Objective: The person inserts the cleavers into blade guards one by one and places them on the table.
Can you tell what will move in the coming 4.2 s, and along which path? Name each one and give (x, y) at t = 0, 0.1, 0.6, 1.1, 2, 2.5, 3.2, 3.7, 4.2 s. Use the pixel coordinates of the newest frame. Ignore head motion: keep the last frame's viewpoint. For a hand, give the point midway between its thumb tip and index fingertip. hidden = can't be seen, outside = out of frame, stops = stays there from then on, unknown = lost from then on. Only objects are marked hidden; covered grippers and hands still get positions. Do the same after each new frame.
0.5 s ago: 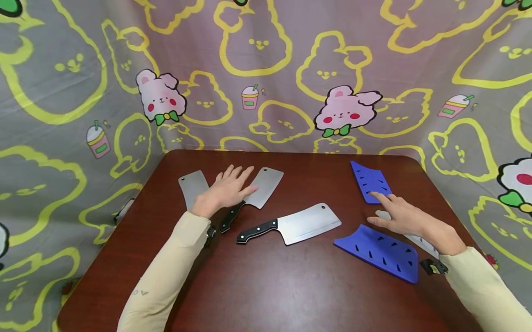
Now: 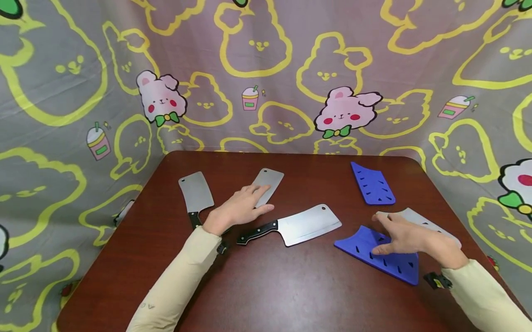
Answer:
steel cleaver with black handle: (293, 228) (293, 228) (293, 228) (292, 227) (288, 208) (286, 191) (273, 178) (271, 174) (270, 173)
blue plastic blade guard: (376, 253) (376, 253) (377, 253) (375, 240) (367, 215) (366, 207) (367, 183) (369, 179) (366, 177)
left hand: (270, 196) (272, 200) (274, 217) (269, 230) (270, 207) (268, 194) (255, 180) (250, 178) (248, 178)
right hand: (372, 236) (374, 240) (381, 244) (378, 234) (380, 211) (370, 192) (385, 159) (394, 154) (392, 152)

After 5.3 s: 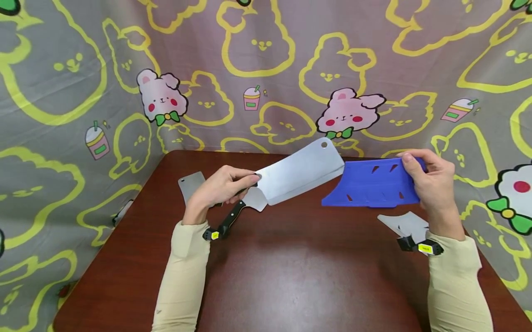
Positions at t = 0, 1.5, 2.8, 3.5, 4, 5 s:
steel cleaver with black handle: (274, 180) (277, 201) (279, 202) (291, 205) (289, 206) (287, 234)
blue plastic blade guard: (373, 183) (365, 192) (352, 195) (330, 204) (326, 207) (317, 238)
left hand: (254, 186) (259, 199) (264, 199) (280, 204) (282, 206) (278, 240)
right hand: (404, 155) (388, 160) (372, 165) (348, 175) (340, 180) (327, 219)

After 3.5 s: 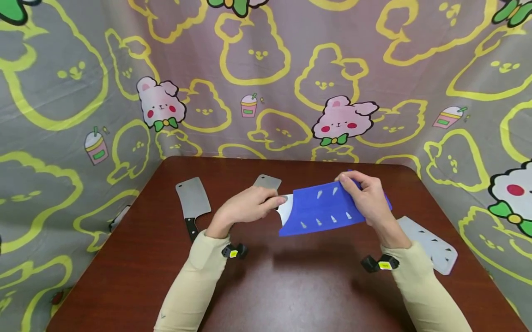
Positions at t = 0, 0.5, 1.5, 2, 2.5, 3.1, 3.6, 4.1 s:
steel cleaver with black handle: (287, 208) (285, 209) (283, 238) (282, 244) stops
steel cleaver with black handle: (267, 184) (267, 184) (267, 184) (267, 184) (267, 184) (267, 184) (267, 184) (251, 202)
blue plastic blade guard: (325, 207) (321, 210) (313, 242) (311, 247) stops
translucent white blade guard: (426, 244) (426, 244) (426, 244) (426, 244) (426, 244) (426, 244) (426, 244) (415, 244)
left hand: (276, 207) (278, 210) (275, 243) (273, 232) (253, 214) (242, 214) (236, 219) (236, 214)
right hand: (342, 179) (334, 184) (322, 223) (330, 217) (355, 221) (377, 222) (387, 224) (394, 225)

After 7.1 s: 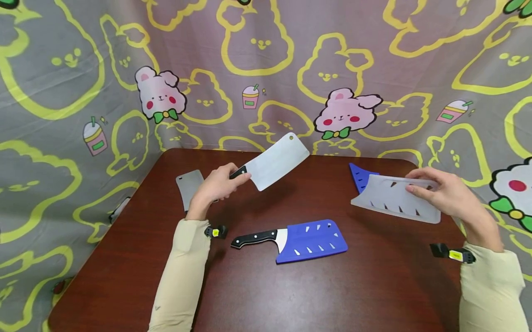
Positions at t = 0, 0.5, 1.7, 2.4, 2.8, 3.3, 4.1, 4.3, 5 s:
steel cleaver with black handle: (261, 170) (261, 163) (271, 168) (271, 171) (271, 170) (274, 173) (277, 171) (279, 174) (282, 195)
translucent white blade guard: (397, 198) (385, 179) (369, 177) (371, 177) (369, 176) (373, 174) (372, 173) (375, 172) (358, 185)
left hand: (244, 177) (241, 172) (247, 177) (248, 179) (247, 177) (251, 181) (254, 181) (257, 184) (260, 193)
right hand: (406, 185) (402, 161) (392, 153) (396, 153) (394, 153) (402, 150) (398, 150) (403, 147) (380, 156)

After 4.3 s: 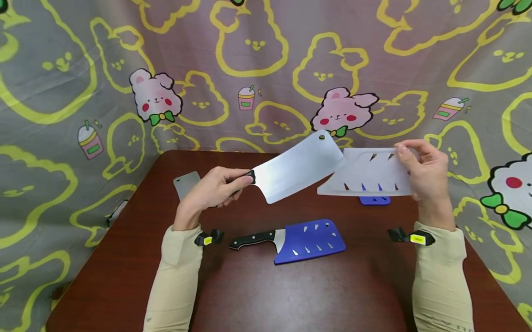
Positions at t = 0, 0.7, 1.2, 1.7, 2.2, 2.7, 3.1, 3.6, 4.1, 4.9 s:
steel cleaver with black handle: (274, 175) (277, 196) (285, 197) (283, 197) (278, 195) (278, 196) (278, 199) (279, 202) stops
translucent white blade guard: (370, 172) (354, 185) (322, 193) (317, 194) (306, 191) (303, 194) (300, 198) (300, 201) stops
left hand: (252, 185) (255, 194) (268, 198) (270, 198) (265, 198) (264, 198) (264, 198) (266, 198) (255, 195) (216, 207)
right hand: (398, 146) (375, 155) (338, 165) (331, 168) (325, 175) (321, 182) (318, 187) (318, 187) (332, 188) (366, 184)

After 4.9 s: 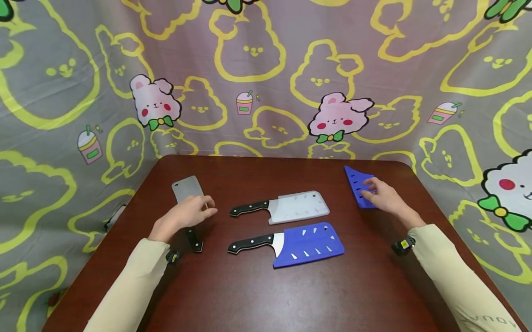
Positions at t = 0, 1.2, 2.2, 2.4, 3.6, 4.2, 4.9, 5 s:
steel cleaver with black handle: (188, 193) (191, 204) (194, 196) (196, 192) (239, 177) (246, 176) (252, 174) (252, 173)
blue plastic blade guard: (361, 185) (362, 186) (360, 182) (359, 181) (354, 173) (345, 174) (339, 173) (338, 172)
left hand: (214, 210) (186, 230) (175, 211) (177, 205) (219, 179) (226, 178) stops
right hand: (363, 188) (367, 192) (369, 183) (369, 182) (379, 154) (369, 151) stops

